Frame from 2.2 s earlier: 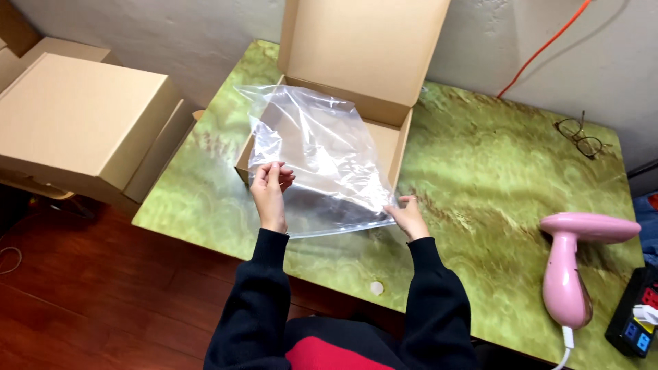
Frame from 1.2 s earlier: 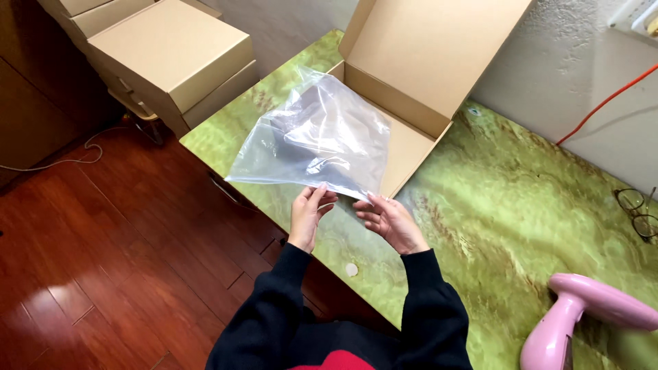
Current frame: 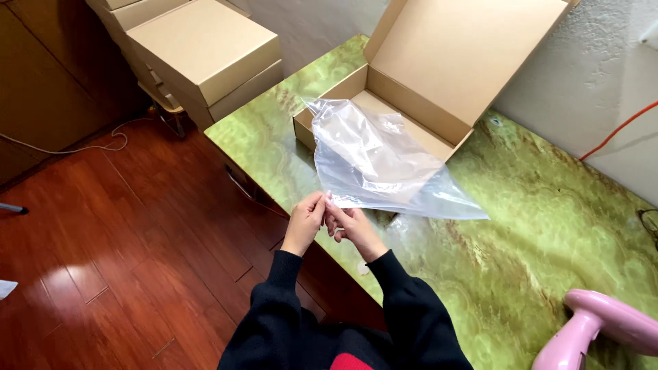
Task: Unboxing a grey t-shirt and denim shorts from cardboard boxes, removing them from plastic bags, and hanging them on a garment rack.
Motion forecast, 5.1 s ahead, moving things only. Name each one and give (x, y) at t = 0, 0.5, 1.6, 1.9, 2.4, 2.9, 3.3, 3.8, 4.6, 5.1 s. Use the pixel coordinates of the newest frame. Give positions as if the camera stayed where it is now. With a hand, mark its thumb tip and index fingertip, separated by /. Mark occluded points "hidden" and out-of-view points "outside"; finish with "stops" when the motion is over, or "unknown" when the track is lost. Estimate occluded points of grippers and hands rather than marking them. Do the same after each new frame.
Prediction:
empty clear plastic zip bag: (380, 164) (384, 174) (354, 145) (360, 134) (342, 136) (367, 181) (356, 179) (367, 187) (371, 193) (372, 181)
left hand: (329, 194)/(332, 213) (339, 204)/(343, 226) (276, 167)/(282, 179) (295, 143)/(297, 148) (262, 142)/(279, 140) (243, 124)/(268, 133) (293, 135)/(288, 135) (275, 134)/(269, 135) (301, 141)/(290, 144) (315, 125)/(314, 124)
right hand: (326, 203)/(324, 217) (338, 211)/(333, 227) (445, 191)/(442, 196) (463, 173)/(441, 184) (383, 181)/(383, 182) (442, 186)/(452, 169) (414, 211)/(428, 212) (429, 209)/(442, 199) (456, 208)/(458, 215) (457, 205)/(466, 205)

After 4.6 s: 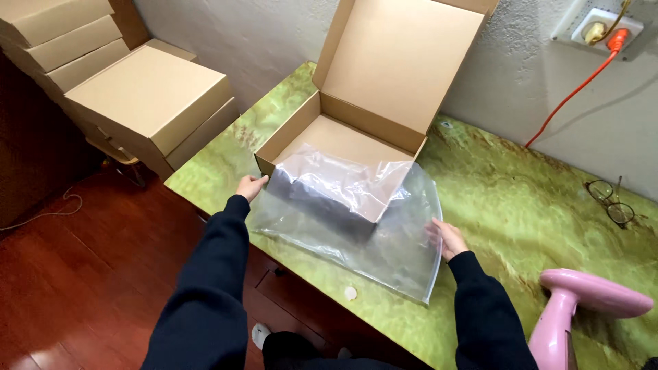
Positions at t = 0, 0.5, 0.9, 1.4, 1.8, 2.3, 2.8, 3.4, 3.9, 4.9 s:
empty clear plastic zip bag: (347, 216) (349, 209) (310, 187) (365, 202) (371, 201) (312, 170) (263, 117) (299, 121) (295, 116) (295, 109)
left hand: (269, 177)/(258, 181) (280, 160)/(279, 160) (239, 144)/(238, 144) (298, 155)/(299, 157) (297, 164)/(299, 164) (231, 143)/(236, 143) (186, 102)/(190, 104) (270, 141)/(267, 139) (239, 133)/(231, 127) (253, 130)/(248, 121)
right hand: (431, 216)/(434, 222) (432, 215)/(440, 213) (379, 188)/(383, 187) (434, 212)/(436, 211) (457, 209)/(459, 209) (394, 154)/(394, 156) (327, 111)/(344, 103) (305, 129)/(314, 126) (285, 170)/(300, 158) (285, 167)/(300, 156)

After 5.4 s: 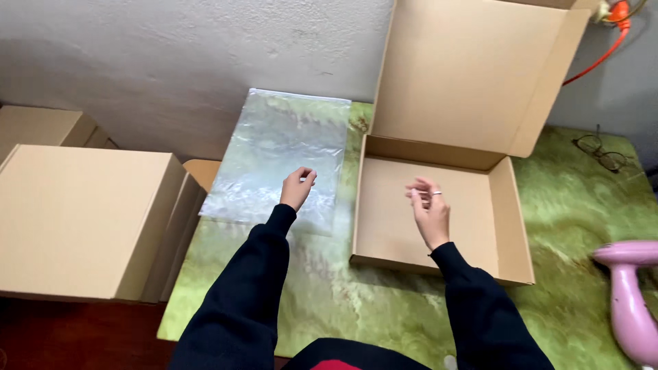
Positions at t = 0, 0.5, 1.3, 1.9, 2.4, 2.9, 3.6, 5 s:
brown cardboard mailer box: (440, 206) (431, 207) (432, 206) (450, 218) (445, 203) (445, 200) (443, 206) (325, 223)
left hand: (315, 173)/(315, 173) (377, 131)/(371, 130) (354, 161)/(352, 159) (402, 241)/(381, 220) (383, 228)/(364, 231) (392, 228)/(379, 245) (389, 233)/(364, 239) (202, 323)/(212, 282)
right hand: (416, 193)/(417, 179) (517, 161)/(519, 160) (538, 191)/(536, 180) (549, 267)/(555, 242) (532, 250)/(531, 254) (533, 251)/(526, 258) (524, 256)/(528, 280) (425, 282)/(415, 275)

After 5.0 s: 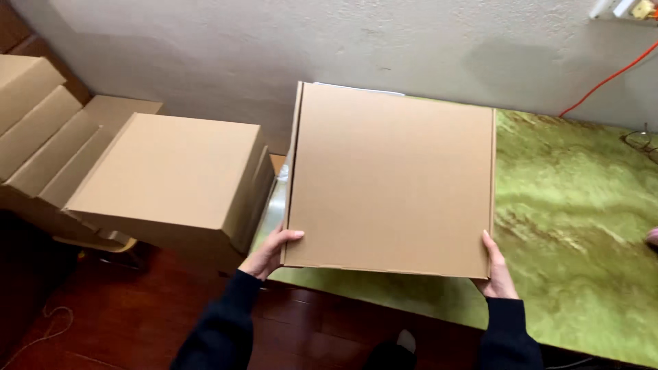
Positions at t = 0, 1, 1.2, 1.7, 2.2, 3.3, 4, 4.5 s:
brown cardboard mailer box: (391, 183) (70, 50) (54, 27) (54, 7) (86, 19) (162, 87) (178, 110) (195, 123)
left hand: (305, 234)/(303, 215) (1, 86)/(43, 99) outside/(42, 79) (36, 44)/(64, 56) (78, 50)/(103, 63) (154, 120)/(163, 130) (170, 138)/(178, 144) (189, 149)/(196, 158)
right hand: (483, 234)/(471, 234) (227, 100)/(234, 101) (197, 71)/(211, 67) (116, 71)/(140, 57) (103, 69)/(135, 60) (151, 120)/(164, 114) (166, 139)/(174, 131) (179, 145)/(190, 142)

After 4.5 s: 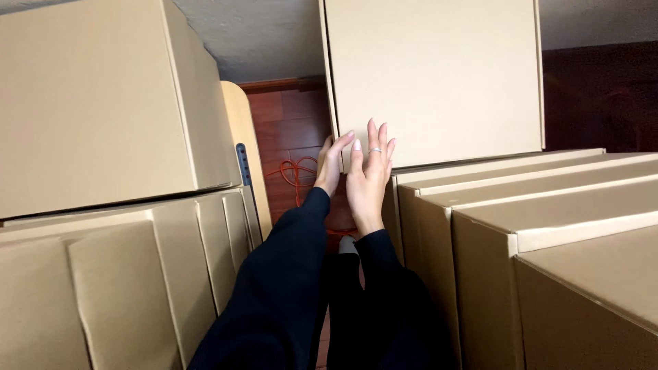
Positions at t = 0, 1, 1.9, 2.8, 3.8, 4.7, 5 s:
brown cardboard mailer box: (434, 77) (446, 89) (459, 60) stops
brown cardboard mailer box: (607, 303) (607, 303) (607, 303) (607, 303) outside outside outside
left hand: (353, 131)/(343, 129) (372, 134)/(366, 129) (372, 123)/(369, 105) unknown
right hand: (356, 145)/(371, 120) (381, 146)/(396, 124) (389, 149)/(402, 126) unknown

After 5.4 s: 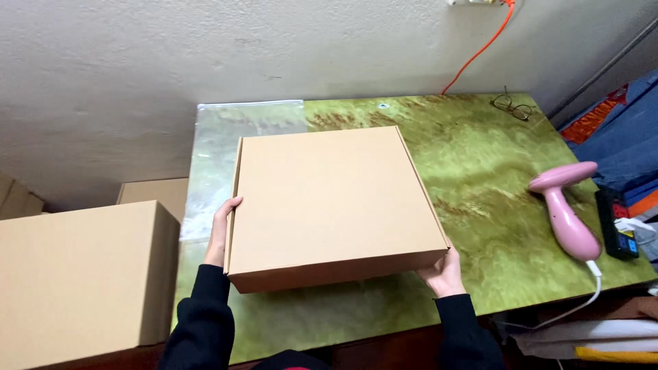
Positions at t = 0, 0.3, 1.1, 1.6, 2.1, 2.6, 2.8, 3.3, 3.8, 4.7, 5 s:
brown cardboard mailer box: (331, 200) (371, 200) (413, 189) (415, 200) (415, 209) (432, 210) (437, 207) (418, 197) stops
denim shorts in a clear bag: hidden hidden hidden hidden hidden (477, 229) (477, 229) (477, 229) (421, 209) (450, 207) (446, 209)
left hand: (242, 198)/(248, 199) (307, 181)/(308, 191) (361, 217)/(366, 219) (377, 253)/(371, 248) (383, 278)/(382, 280) (411, 183)/(402, 175) (405, 97)/(397, 80) (380, 151)/(379, 146) (390, 247)/(357, 215) (396, 199)/(382, 201) (394, 205)/(381, 207)
right hand: (439, 231)/(425, 230) (481, 223)/(456, 227) (531, 214)/(515, 216) (534, 238)/(513, 241) (540, 248)/(516, 274) (595, 181)/(583, 181) (642, 106)/(625, 90) (558, 141)/(550, 134) (453, 228)/(459, 215) (477, 201)/(465, 204) (485, 199)/(492, 181)

